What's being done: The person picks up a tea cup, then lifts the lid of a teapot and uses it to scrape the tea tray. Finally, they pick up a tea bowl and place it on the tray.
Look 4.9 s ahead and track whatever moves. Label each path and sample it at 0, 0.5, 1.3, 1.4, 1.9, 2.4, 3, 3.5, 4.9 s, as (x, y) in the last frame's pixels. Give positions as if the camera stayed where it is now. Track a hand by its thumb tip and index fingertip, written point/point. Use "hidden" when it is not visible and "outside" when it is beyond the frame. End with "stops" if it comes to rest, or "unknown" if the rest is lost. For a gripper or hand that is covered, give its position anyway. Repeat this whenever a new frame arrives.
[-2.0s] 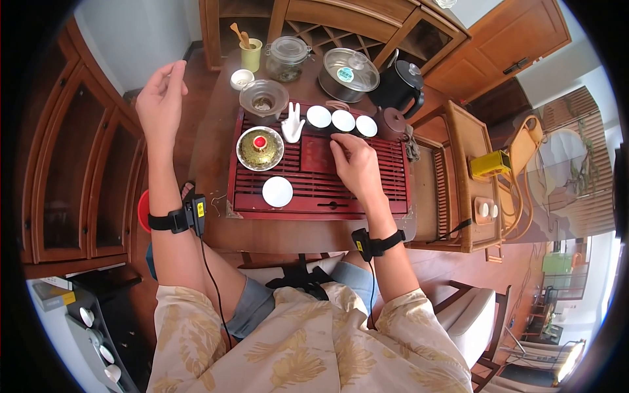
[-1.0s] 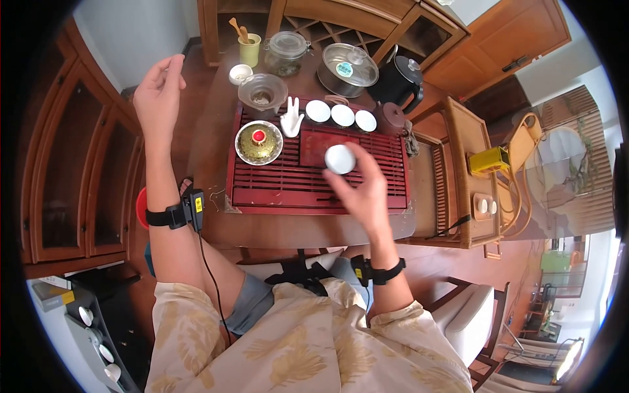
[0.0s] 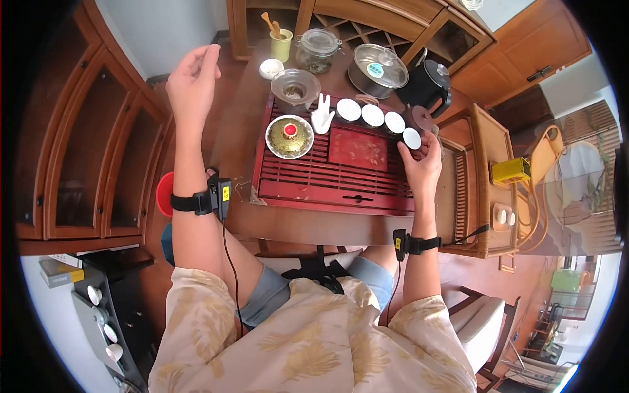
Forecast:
left hand: (215, 48)/(216, 51) (214, 51)/(215, 49) (224, 52)/(225, 51) (225, 52)/(226, 52) (227, 53)/(227, 51) (224, 53)/(225, 52) (220, 52)/(223, 54) (222, 51)/(226, 56) (215, 47)/(220, 53)
right hand: (400, 145)/(425, 131) (433, 175)/(443, 167) (437, 197)/(443, 189) (436, 198)/(443, 190) (442, 205)/(449, 197) (437, 212)/(444, 205) (433, 212)/(439, 205) (434, 212)/(438, 204) (376, 97)/(376, 89)

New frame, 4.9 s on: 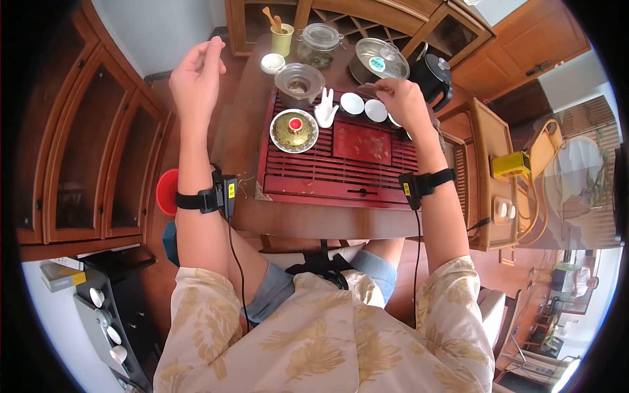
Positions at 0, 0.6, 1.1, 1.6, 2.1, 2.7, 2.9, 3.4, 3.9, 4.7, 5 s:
stack of brown coasters: (370, 89) (338, 146) (370, 153) (313, 174) (323, 171) (383, 178) (366, 171) (395, 179) (436, 184) (388, 174) (433, 171)
right hand: (379, 91)/(379, 83) (350, 146)/(352, 131) (377, 149)/(383, 141) (319, 174)/(328, 158) (331, 171)/(336, 158) (389, 177)/(396, 168) (374, 171)/(380, 159) (403, 178)/(410, 169) (443, 183)/(448, 177) (399, 172)/(404, 162) (439, 169)/(443, 164)

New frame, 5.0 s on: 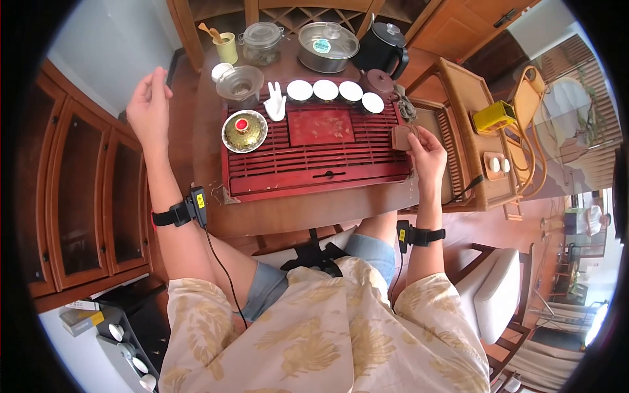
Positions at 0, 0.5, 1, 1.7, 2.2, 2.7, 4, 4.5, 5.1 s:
stack of brown coasters: (403, 138) (368, 134) (364, 134) (311, 130) (320, 128) (305, 120) (334, 134) (338, 141) (359, 130)
right hand: (409, 134)/(414, 128) (374, 131)/(381, 124) (370, 130)/(376, 123) (315, 125)/(324, 117) (326, 123)/(333, 116) (310, 114)/(317, 107) (346, 139)/(346, 132) (350, 145)/(349, 140) (366, 126)/(371, 122)

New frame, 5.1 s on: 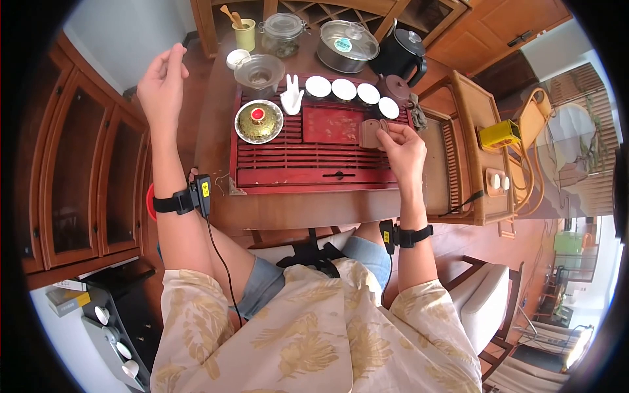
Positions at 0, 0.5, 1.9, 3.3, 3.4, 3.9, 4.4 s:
stack of brown coasters: (372, 134) (361, 132) (332, 127) (331, 124) (334, 124) (351, 127) (353, 126)
right hand: (380, 131)/(385, 127) (367, 128)/(372, 124) (340, 121)/(346, 117) (339, 119)/(346, 115) (341, 119)/(347, 116) (360, 123)/(367, 119) (363, 123)/(368, 120)

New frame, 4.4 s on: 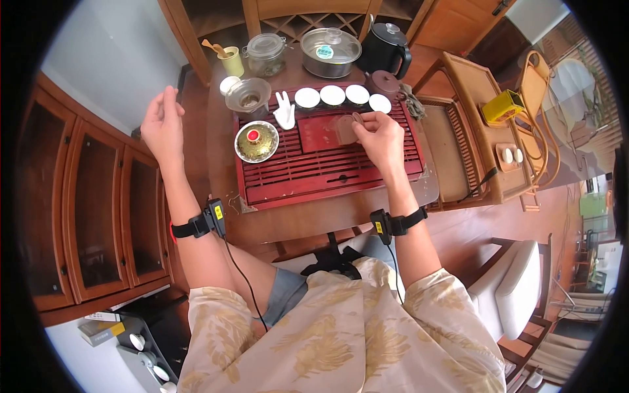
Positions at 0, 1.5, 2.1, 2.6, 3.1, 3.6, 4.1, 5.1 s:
stack of brown coasters: (348, 129) (327, 129) (318, 129) (315, 131) (333, 127) (320, 130) (336, 128) (350, 128)
right hand: (356, 124)/(361, 120) (332, 122)/(338, 119) (324, 122)/(330, 119) (321, 124)/(327, 122) (340, 122)/(347, 115) (333, 136)/(329, 128) (343, 129)/(347, 116) (357, 126)/(364, 116)

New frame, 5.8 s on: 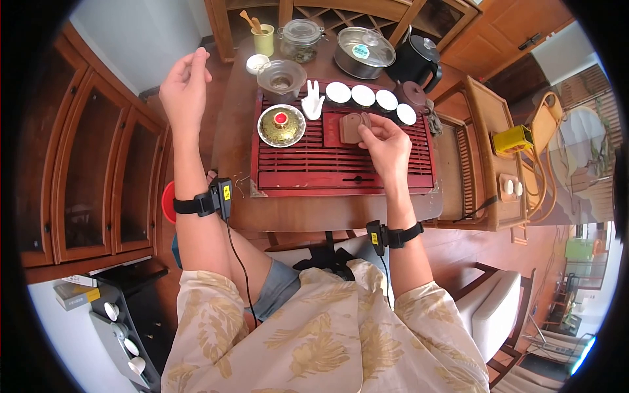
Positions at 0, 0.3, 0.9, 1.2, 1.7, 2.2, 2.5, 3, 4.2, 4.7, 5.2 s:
stack of brown coasters: (354, 128) (364, 129) (400, 125) (420, 129) (419, 125) (394, 116) (376, 110) (349, 121) (341, 127) (369, 115) (358, 126)
left hand: (202, 52)/(206, 56) (199, 51)/(203, 55) (201, 53)/(207, 59) (186, 47)/(196, 52) (178, 54)/(185, 55) (200, 54)/(204, 58) (213, 52)/(216, 55) (221, 56)/(221, 58) (212, 57)/(215, 58) stops
right hand: (361, 127)/(367, 118) (371, 127)/(377, 119) (407, 131)/(416, 119) (425, 139)/(435, 123) (426, 136)/(437, 117) (408, 121)/(409, 108) (389, 112)/(387, 101) (365, 126)/(361, 120) (344, 135)/(347, 124) (375, 121)/(372, 109) (369, 127)/(366, 117)

